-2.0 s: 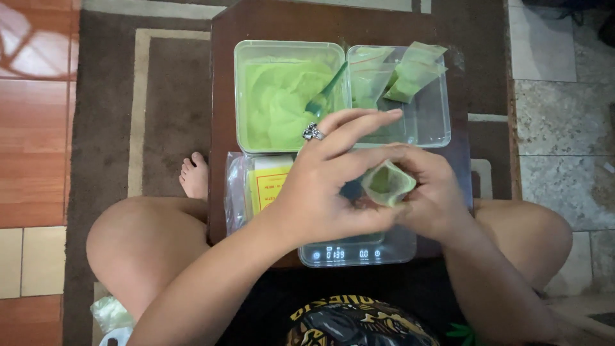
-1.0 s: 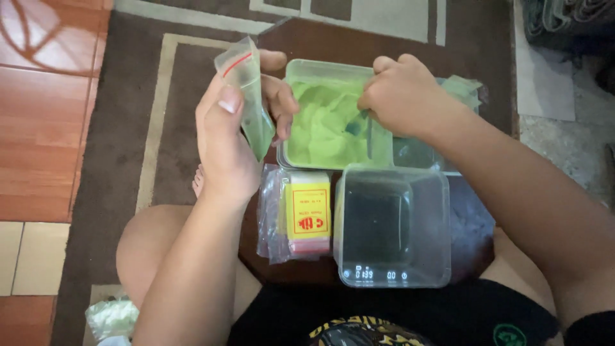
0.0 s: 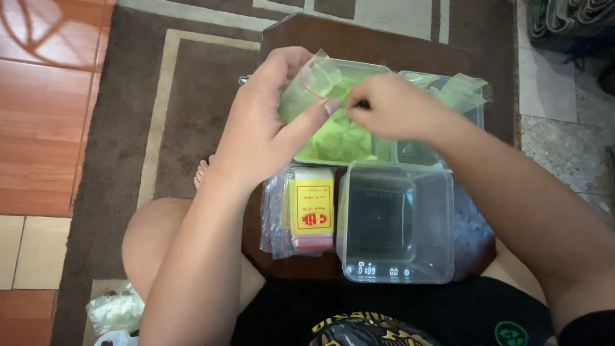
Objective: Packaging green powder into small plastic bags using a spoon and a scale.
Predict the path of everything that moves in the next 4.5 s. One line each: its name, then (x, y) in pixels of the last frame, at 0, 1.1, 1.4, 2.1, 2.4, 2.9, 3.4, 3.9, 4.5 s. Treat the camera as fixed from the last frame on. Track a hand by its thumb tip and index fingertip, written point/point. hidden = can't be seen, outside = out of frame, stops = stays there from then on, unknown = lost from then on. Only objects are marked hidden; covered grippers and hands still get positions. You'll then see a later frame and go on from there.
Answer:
small zip bag of green powder: (307, 88) (334, 101) (327, 97) (331, 95) (330, 88) (326, 82) (380, 98) (416, 109) (409, 119)
green plastic spoon: (361, 103) (376, 77) (349, 90) (369, 79) (388, 57) (375, 104) (384, 103) (395, 101) (395, 101)
left hand: (325, 107)/(313, 63) (349, 120)/(330, 75) (346, 114)/(331, 64) (348, 112)/(330, 66) (343, 107)/(327, 64) (340, 100)/(336, 73) (374, 144)/(358, 82) (375, 152)/(376, 116) (380, 147)/(377, 140)
right hand: (359, 116)/(354, 110) (364, 84)/(363, 76) (357, 93)/(354, 84) (387, 78)/(383, 69) (408, 69)/(404, 62) (382, 87)/(385, 77) (369, 146)/(363, 116) (402, 150)/(405, 122) (422, 147)/(416, 130)

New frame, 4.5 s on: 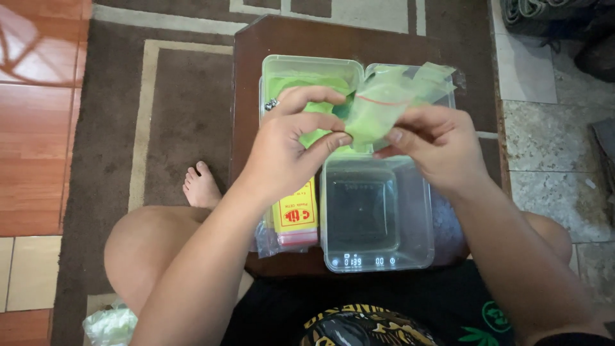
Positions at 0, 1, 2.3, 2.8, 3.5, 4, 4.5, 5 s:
small zip bag of green powder: (377, 111) (394, 146) (379, 166) (369, 166) stops
left hand: (347, 141)/(343, 134) (367, 157)/(371, 147) (359, 184)/(362, 153) (265, 103)/(259, 86) (277, 104)/(269, 101) (283, 113)/(275, 96) stops
right hand: (391, 138)/(385, 122) (397, 171)/(396, 140) (401, 177)/(411, 123) (562, 125)/(554, 117) (539, 116)/(524, 109) (535, 103)/(532, 101) (476, 113)/(500, 98) (477, 115)/(499, 98)

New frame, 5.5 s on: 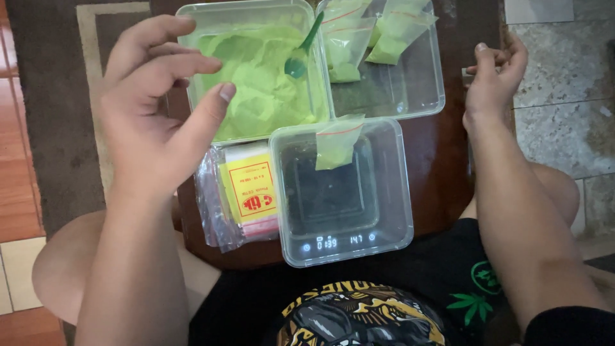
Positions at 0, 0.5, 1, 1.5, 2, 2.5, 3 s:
left hand: (227, 92)/(215, 68) (445, 278)/(467, 255) outside (23, 62)/(47, 31) outside/(6, 13) outside/(16, 19) outside/(24, 21)
right hand: (484, 52)/(507, 35) (479, 53)/(500, 39) (490, 45)/(508, 34) (512, 54)/(482, 53) (515, 47)/(507, 34) (519, 45)/(503, 33) (520, 43)/(506, 29)

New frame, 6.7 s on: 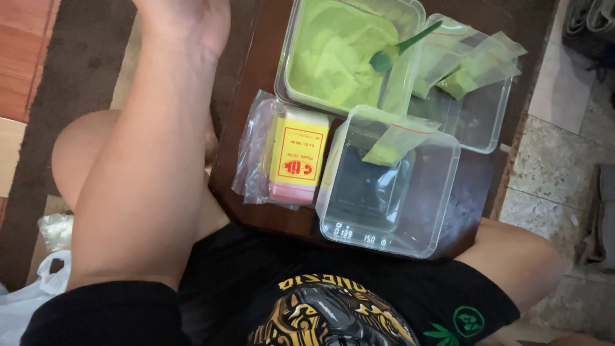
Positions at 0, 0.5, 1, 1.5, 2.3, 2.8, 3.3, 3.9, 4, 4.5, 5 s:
small zip bag of green powder: (398, 140) (398, 140) (398, 140) (398, 140) (398, 140) (398, 140) (401, 147) (413, 153) (423, 164) (439, 211) (440, 204)

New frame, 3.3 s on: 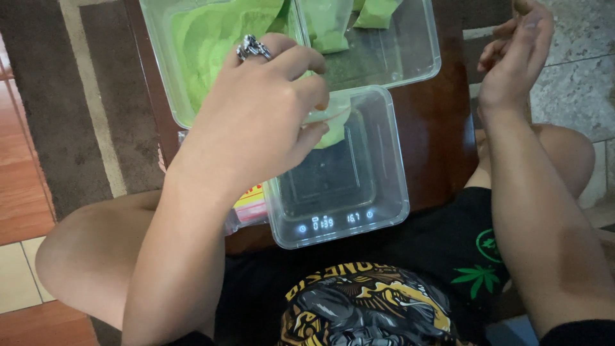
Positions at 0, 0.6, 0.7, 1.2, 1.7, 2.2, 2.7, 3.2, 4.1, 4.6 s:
small zip bag of green powder: (333, 122) (345, 124) (357, 134) (393, 175) (391, 167) (375, 156) (422, 186) (426, 142) (114, 38) (133, 24)
left hand: (317, 122)/(313, 104) (321, 138)/(315, 138) (326, 144)/(322, 146) (361, 170)/(355, 171) (350, 161)/(350, 156) (339, 157)/(337, 148) (387, 174)/(382, 171) (411, 189)/(411, 58) (106, 49)/(83, 31) (112, 48)/(100, 48)
right hand: (540, 29)/(518, 1) (543, 27)/(524, 1) (554, 29)/outside (367, 202)/(343, 150) (358, 179)/(404, 160) (365, 187)/(343, 117) (389, 238)/(373, 192) (369, 193)/(362, 135) (416, 102)/(448, 15) outside

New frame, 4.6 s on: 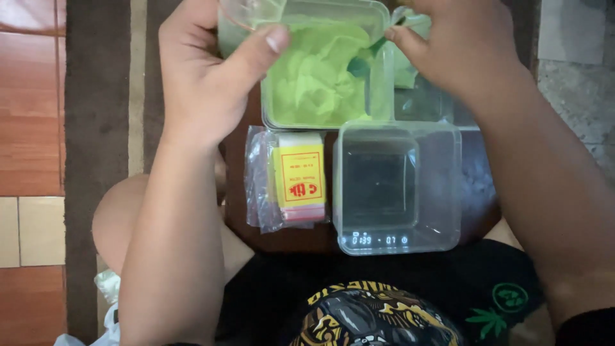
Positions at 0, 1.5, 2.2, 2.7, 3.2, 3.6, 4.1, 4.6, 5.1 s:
small zip bag of green powder: (248, 21) (250, 12) (248, 16) (243, 19) (242, 23) (234, 31) stops
green plastic spoon: (373, 50) (349, 30) (350, 49) hidden hidden hidden hidden hidden (326, 35)
left hand: (276, 39)/(264, 36) (300, 39)/(274, 19) (281, 28)/(265, 8) (276, 24)/(265, 7) (283, 25)/(271, 11) (273, 22)/(259, 2) (276, 26)/(267, 11) stops
right hand: (395, 33)/(410, 3) (365, 36)/(367, 27) (349, 43)/(344, 42) (340, 40)/(341, 43) (339, 45)/(339, 47) (334, 40)/(328, 37) (321, 30)/(318, 24) (355, 54)/(352, 58) (363, 39)/(362, 44)

